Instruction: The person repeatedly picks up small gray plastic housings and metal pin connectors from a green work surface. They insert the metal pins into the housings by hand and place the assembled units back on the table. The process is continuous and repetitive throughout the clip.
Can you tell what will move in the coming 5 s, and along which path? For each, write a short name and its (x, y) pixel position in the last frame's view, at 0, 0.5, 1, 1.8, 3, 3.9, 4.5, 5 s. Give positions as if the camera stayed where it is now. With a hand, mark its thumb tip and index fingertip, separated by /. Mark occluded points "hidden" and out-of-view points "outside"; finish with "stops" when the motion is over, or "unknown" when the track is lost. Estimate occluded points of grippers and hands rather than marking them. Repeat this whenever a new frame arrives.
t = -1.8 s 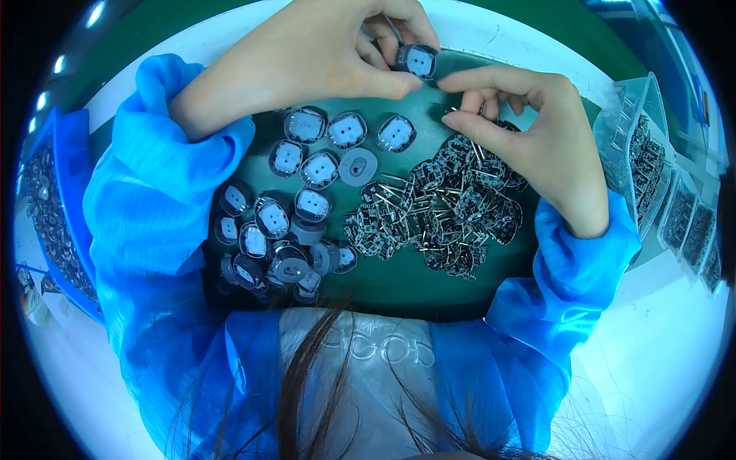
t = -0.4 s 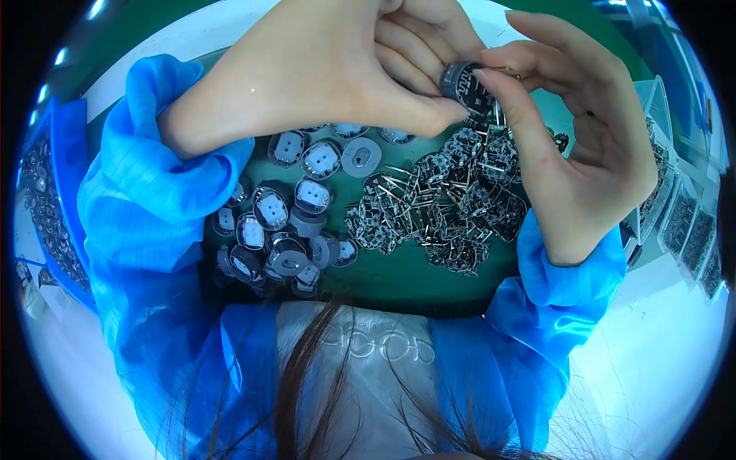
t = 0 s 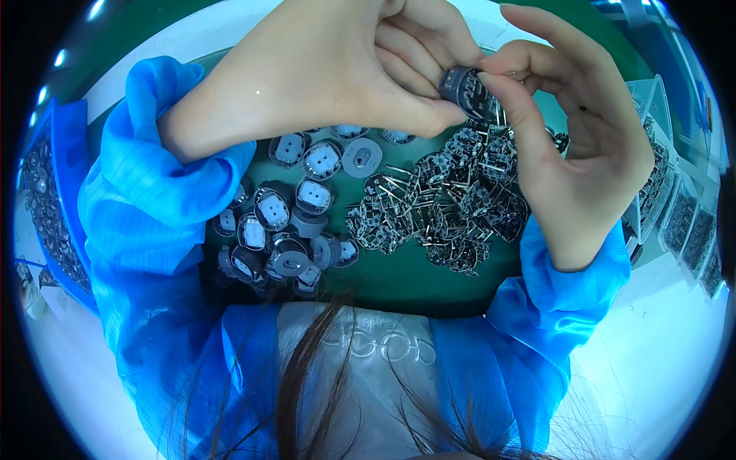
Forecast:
gray plastic housing: (462, 89) (471, 95) (474, 66) hidden hidden hidden hidden hidden
gray plastic housing: (398, 136) (398, 136) (398, 136) (398, 136) (459, 79) hidden hidden hidden
black circuit board with metal pins: hidden hidden (478, 116) (478, 116) (475, 86) hidden hidden hidden
gray plastic housing: (350, 131) (350, 131) (350, 131) (350, 131) (350, 131) (350, 131) (350, 131) (344, 104)
gray plastic housing: (322, 160) (322, 160) (322, 160) (322, 160) (322, 160) (322, 160) (322, 160) (361, 126)
left hand: (440, 116)/(456, 86) (453, 126)/(475, 83) (455, 111)/(488, 55) outside (446, 110)/(461, 72) outside (326, 140)/(384, 115) (351, 105)/(399, 68)
right hand: (493, 80)/(515, 13) (502, 78)/(533, 1) (485, 88)/(497, 14) (491, 113)/(477, 90) (494, 78)/(502, 53) (551, 69)/(565, 44) (487, 111)/(500, 100) (447, 146)/(457, 127)

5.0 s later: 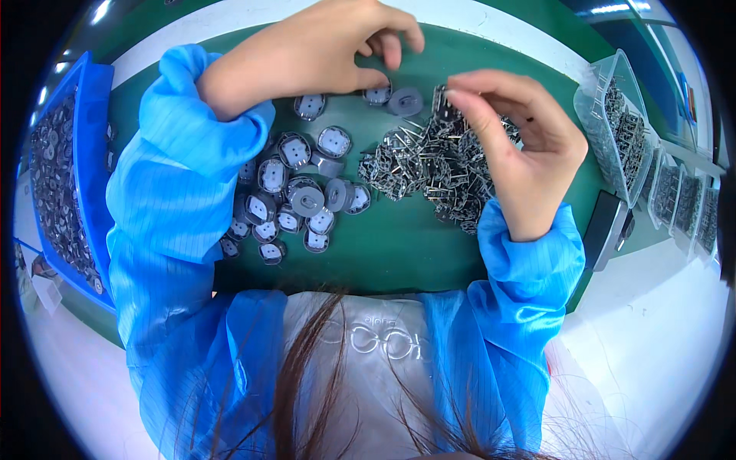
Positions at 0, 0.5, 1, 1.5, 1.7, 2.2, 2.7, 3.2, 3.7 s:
gray plastic housing: (366, 70) (355, 65) (373, 66) (425, 102) (428, 108) (435, 91) hidden hidden hidden
black circuit board with metal pins: (443, 103) (443, 100) (427, 103) (436, 109) (441, 115) (441, 104) hidden hidden hidden
gray plastic housing: (376, 92) (395, 92) (395, 92) (395, 92) (395, 92) (395, 92) (395, 92) (395, 92) (399, 75)
left hand: (365, 82)/(405, 52) (343, 87)/(370, 59) (351, 80)/(394, 57) (417, 135)/(430, 99) (417, 138)/(428, 105) (415, 117)/(440, 94) outside (376, 119)/(409, 69) (390, 99)/(410, 66)
right hand: (451, 94)/(457, 77) (447, 96)/(457, 74) (434, 98)/(444, 76) (453, 101)/(454, 86) (456, 108)/(455, 92) (427, 125)/(446, 42) (420, 127)/(433, 97) (464, 112)/(443, 76) (450, 105)/(454, 86)

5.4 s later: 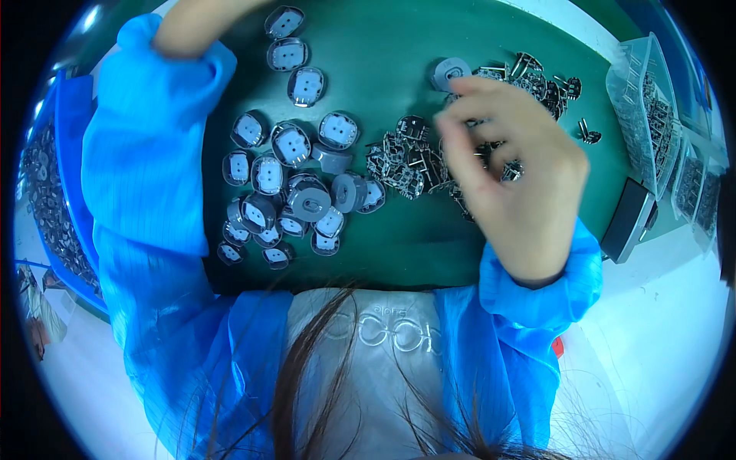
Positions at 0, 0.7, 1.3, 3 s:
gray plastic housing: (451, 75) (470, 87) (470, 89) hidden
left hand: outside (475, 140)/(504, 88) (464, 126)/(487, 76) outside
right hand: (463, 126)/(471, 117) (508, 103)/(526, 79) (497, 92)/(509, 68) (447, 120)/(450, 93)

